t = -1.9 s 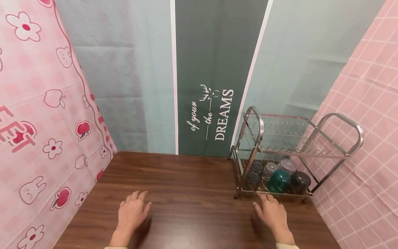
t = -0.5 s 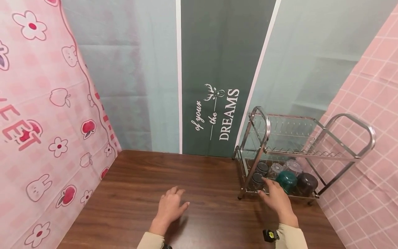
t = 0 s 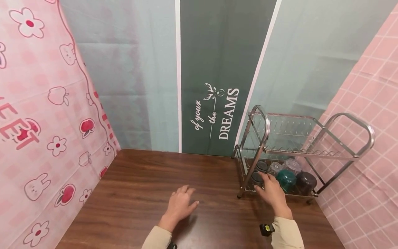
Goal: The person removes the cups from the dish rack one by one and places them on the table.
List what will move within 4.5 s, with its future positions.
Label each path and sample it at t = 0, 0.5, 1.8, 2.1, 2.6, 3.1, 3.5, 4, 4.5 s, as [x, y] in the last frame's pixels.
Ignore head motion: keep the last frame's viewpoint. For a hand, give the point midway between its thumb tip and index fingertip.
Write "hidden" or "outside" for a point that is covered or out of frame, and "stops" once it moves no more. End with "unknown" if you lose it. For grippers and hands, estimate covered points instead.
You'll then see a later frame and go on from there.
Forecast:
smoky gray glass cup: [256, 181] [255, 179] [257, 177] [260, 179] [261, 184] [260, 189] [255, 194] [240, 193] [235, 194]
left hand: [200, 198] [209, 196] [217, 194] [221, 196] [229, 196] [232, 194] [232, 194] [234, 195] [232, 191]
right hand: [263, 181] [260, 178] [261, 176] [265, 177] [268, 183] [268, 188] [265, 190] [253, 193] [249, 194]

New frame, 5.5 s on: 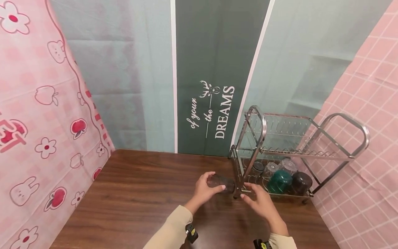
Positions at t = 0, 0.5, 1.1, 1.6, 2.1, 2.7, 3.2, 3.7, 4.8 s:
smoky gray glass cup: [222, 183] [218, 175] [212, 173] [211, 171] [211, 173] [215, 173] stops
left hand: [224, 181] [221, 172] [219, 171] [218, 170] [218, 172] [222, 172] [221, 174] stops
right hand: [248, 192] [253, 184] [255, 174] [257, 169] [256, 170] [256, 170] [258, 169] stops

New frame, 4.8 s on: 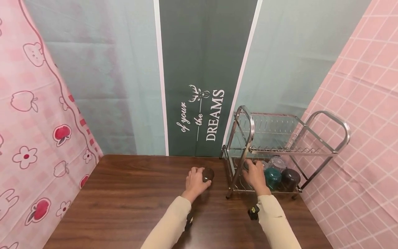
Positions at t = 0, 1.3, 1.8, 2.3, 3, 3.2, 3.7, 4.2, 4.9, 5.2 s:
smoky gray glass cup: [248, 168] [247, 181] [246, 184] [240, 191] [228, 193] [223, 193] [218, 192] [216, 192] [211, 193] [206, 191]
left hand: [211, 176] [209, 189] [211, 191] [214, 195] [216, 193] [215, 192] [211, 189] [211, 191] [208, 190] [205, 188]
right hand: [250, 167] [249, 179] [248, 184] [246, 188] [240, 188] [238, 189] [234, 190] [231, 192] [228, 194] [225, 197]

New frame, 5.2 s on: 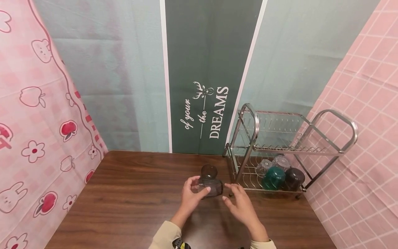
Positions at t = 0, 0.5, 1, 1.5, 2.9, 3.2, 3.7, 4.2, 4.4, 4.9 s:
smoky gray glass cup: [210, 187] [204, 185] [197, 180] [192, 178] [191, 174] [191, 173] [191, 173] [192, 173] stops
left hand: [208, 185] [204, 183] [200, 178] [197, 175] [197, 172] [197, 171] [198, 171] [199, 172] stops
right hand: [229, 194] [230, 193] [240, 192] [249, 189] [268, 175] [272, 172] [278, 170] [278, 169] [277, 171] [276, 172]

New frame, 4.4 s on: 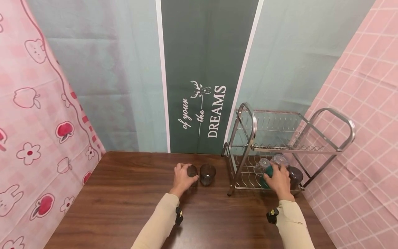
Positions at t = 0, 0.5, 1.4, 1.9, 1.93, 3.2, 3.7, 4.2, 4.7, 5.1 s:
teal cup: [272, 175] [271, 175] [271, 175] [270, 174] [270, 174] [256, 187] [246, 192] [240, 194] [235, 194] [231, 194]
left hand: [198, 172] [199, 172] [200, 171] [198, 172] [198, 172] [201, 189] [204, 189] [207, 190] [210, 190] [211, 191]
right hand: [275, 170] [275, 171] [276, 169] [276, 169] [276, 169] [264, 180] [256, 184] [251, 186] [249, 189] [246, 191]

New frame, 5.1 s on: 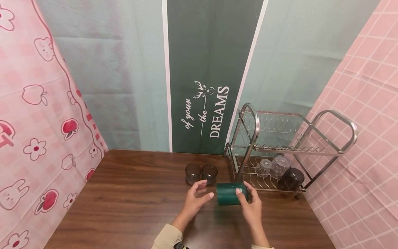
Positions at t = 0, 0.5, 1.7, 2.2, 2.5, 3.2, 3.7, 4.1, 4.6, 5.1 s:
teal cup: [233, 194] [227, 195] [215, 193] [205, 191] [199, 190] [189, 188] [184, 185] [178, 181] [177, 177] [177, 175]
left hand: [213, 190] [216, 191] [209, 190] [199, 188] [195, 187] [191, 185] [187, 181] [183, 177] [182, 174] [182, 171]
right hand: [247, 191] [242, 192] [240, 192] [245, 190] [247, 190] [253, 185] [257, 180] [260, 174] [263, 169] [264, 165]

